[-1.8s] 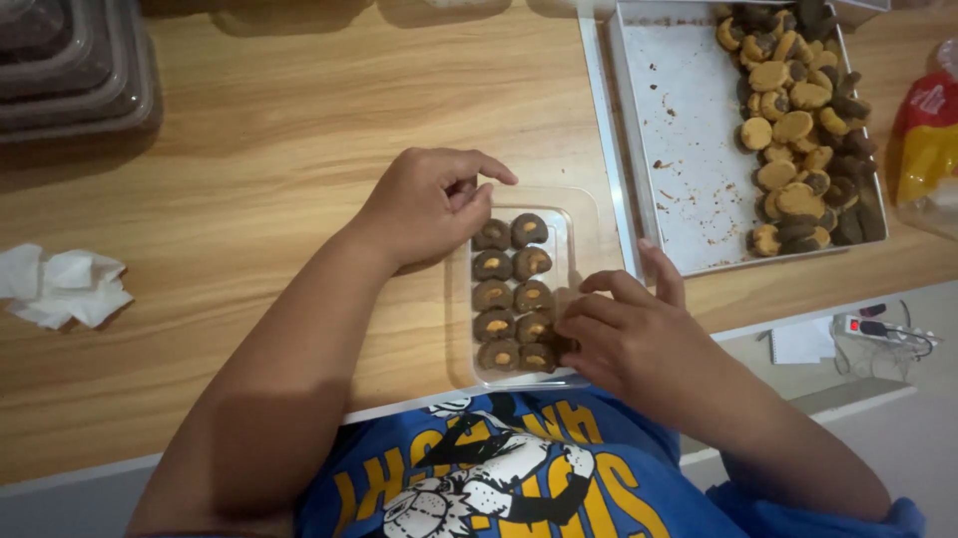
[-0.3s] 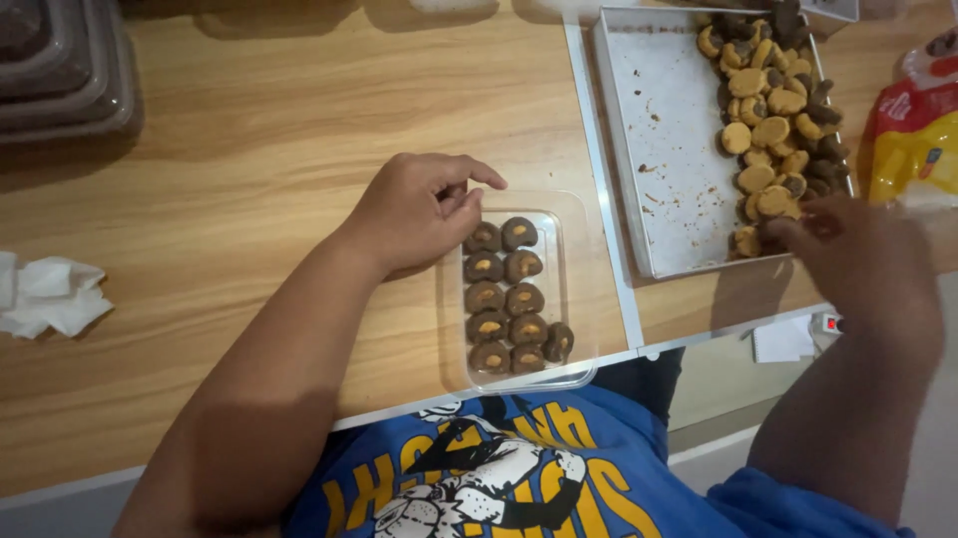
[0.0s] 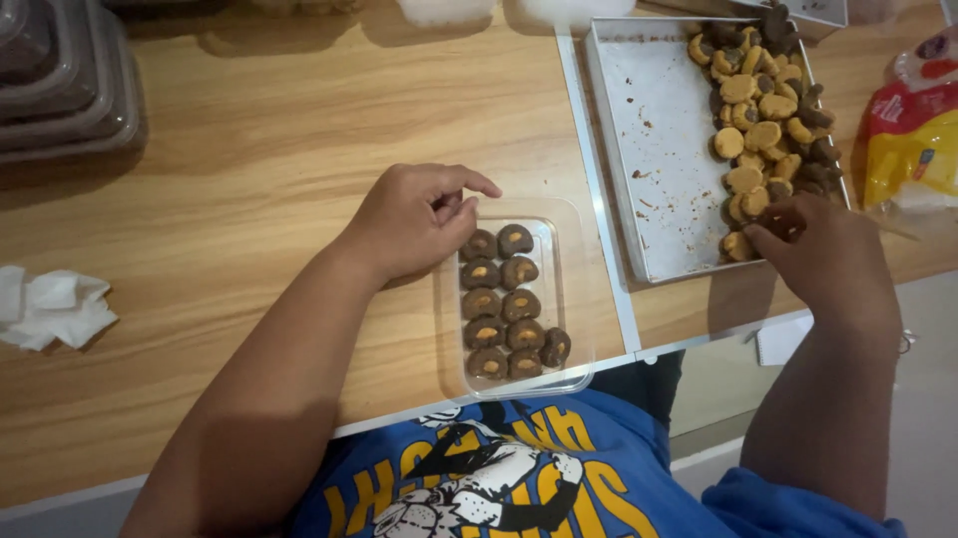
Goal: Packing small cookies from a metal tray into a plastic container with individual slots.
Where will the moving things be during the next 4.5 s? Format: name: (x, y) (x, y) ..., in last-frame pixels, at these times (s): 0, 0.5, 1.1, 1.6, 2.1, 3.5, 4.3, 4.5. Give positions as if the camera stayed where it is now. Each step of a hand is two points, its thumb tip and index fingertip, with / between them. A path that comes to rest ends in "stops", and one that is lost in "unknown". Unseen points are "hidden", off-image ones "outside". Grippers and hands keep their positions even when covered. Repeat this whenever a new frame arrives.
chocolate cookie with orange center: (772, 227) (674, 235) (541, 286) (544, 269) (541, 233) stops
chocolate cookie with orange center: hidden (701, 234) (552, 306) (551, 299) (551, 297) (542, 280) (556, 299) (556, 299)
right hand: (751, 231)/(770, 222) (664, 259)/(664, 239) (556, 306)/(560, 299) (549, 299)/(552, 277) (555, 297)/(549, 280) (565, 294)/(550, 286) (672, 244)/(665, 217) (833, 182)/(847, 176)

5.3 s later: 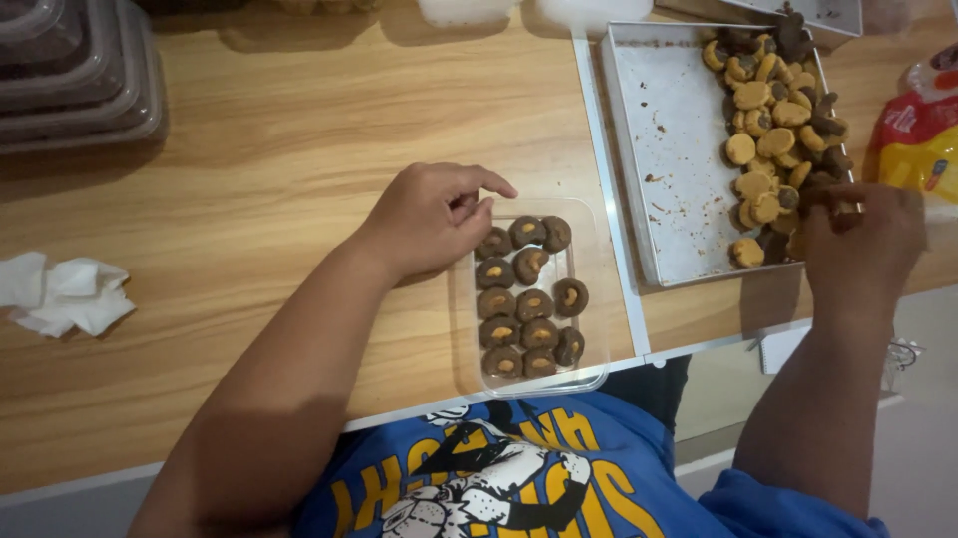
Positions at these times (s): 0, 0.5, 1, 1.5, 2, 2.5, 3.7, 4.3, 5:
chocolate cookie with orange center: (819, 200) (590, 261) (552, 277) (554, 271) (561, 265) (555, 268) stops
right hand: (823, 210)/(828, 193) (599, 273)/(595, 253) (563, 261)/(569, 255) (566, 280)/(560, 262) (570, 317)/(569, 304) (553, 288)/(556, 261) (575, 315)/(578, 294) (578, 310)/(568, 295) (544, 331)/(542, 317)

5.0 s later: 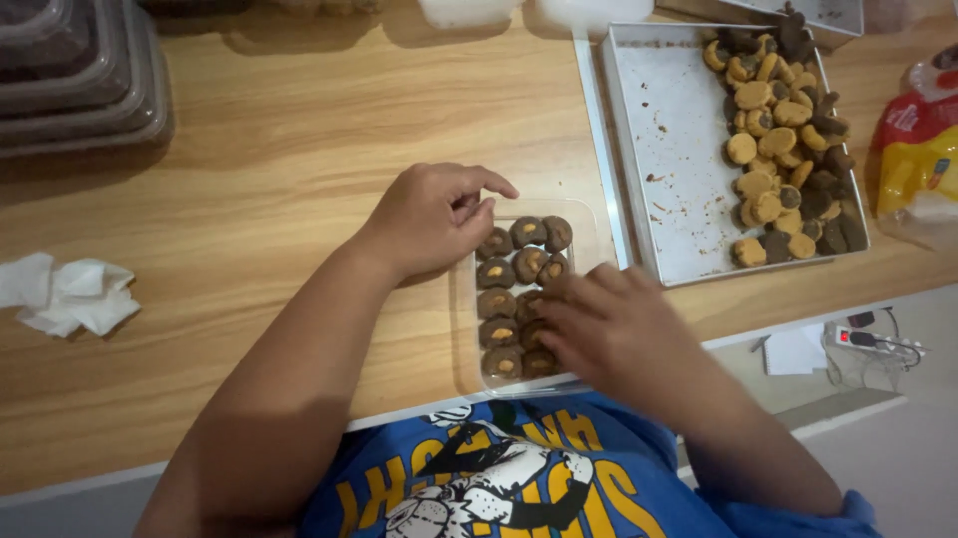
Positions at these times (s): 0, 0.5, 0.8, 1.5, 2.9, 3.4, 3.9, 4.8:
chocolate cookie with orange center: hidden hidden hidden (824, 112) (496, 232) stops
chocolate cookie with orange center: hidden hidden hidden hidden hidden (733, 40) (530, 233) (533, 230)
right hand: (544, 329)/(543, 315) (789, 150)/(791, 180) (878, 132)/(883, 118) (828, 111)/(833, 109) (667, 104)/(662, 112) (754, 36)/(747, 32) (560, 250)/(529, 236) (763, 134)/(760, 131)

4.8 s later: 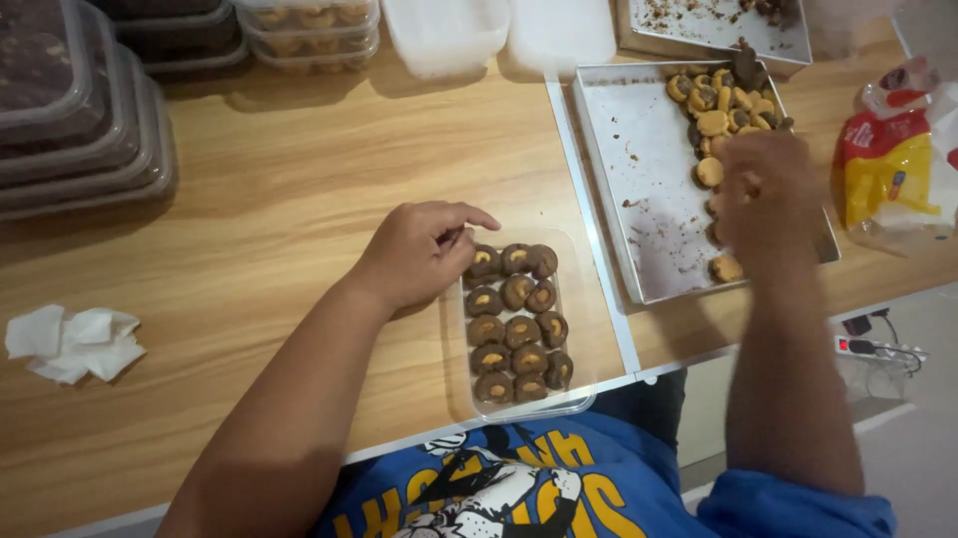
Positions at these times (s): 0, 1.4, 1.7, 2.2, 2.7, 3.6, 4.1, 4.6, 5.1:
chocolate cookie with orange center: hidden hidden hidden hidden (745, 71) (559, 225) (531, 335) (490, 319) (487, 326)
right hand: (724, 159)/(721, 156) (485, 318)/(489, 294) (486, 312)/(490, 283) (749, 45)/(747, 40) (758, 95)/(740, 55) (589, 225)/(573, 216) (501, 337)/(506, 322) (497, 331)/(491, 299) (661, 171)/(669, 146)

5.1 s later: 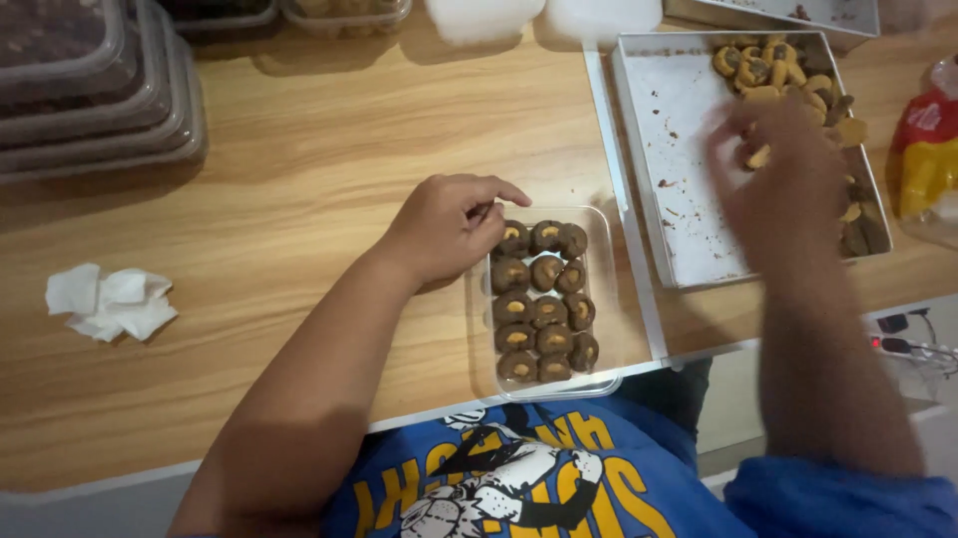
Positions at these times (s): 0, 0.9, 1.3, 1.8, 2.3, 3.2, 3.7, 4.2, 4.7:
chocolate cookie with orange center: hidden hidden (661, 140) (511, 341) (514, 356) stops
chocolate cookie with orange center: hidden hidden hidden hidden hidden (581, 304) (511, 336) stops
right hand: (706, 150)/(718, 122) (821, 59)/(810, 50) (676, 132)/(657, 126) (502, 356)/(501, 347) (838, 87)/(824, 66) (605, 330)/(577, 306) (515, 375)/(509, 360) (625, 286)/(603, 245) (870, 130)/(877, 115)

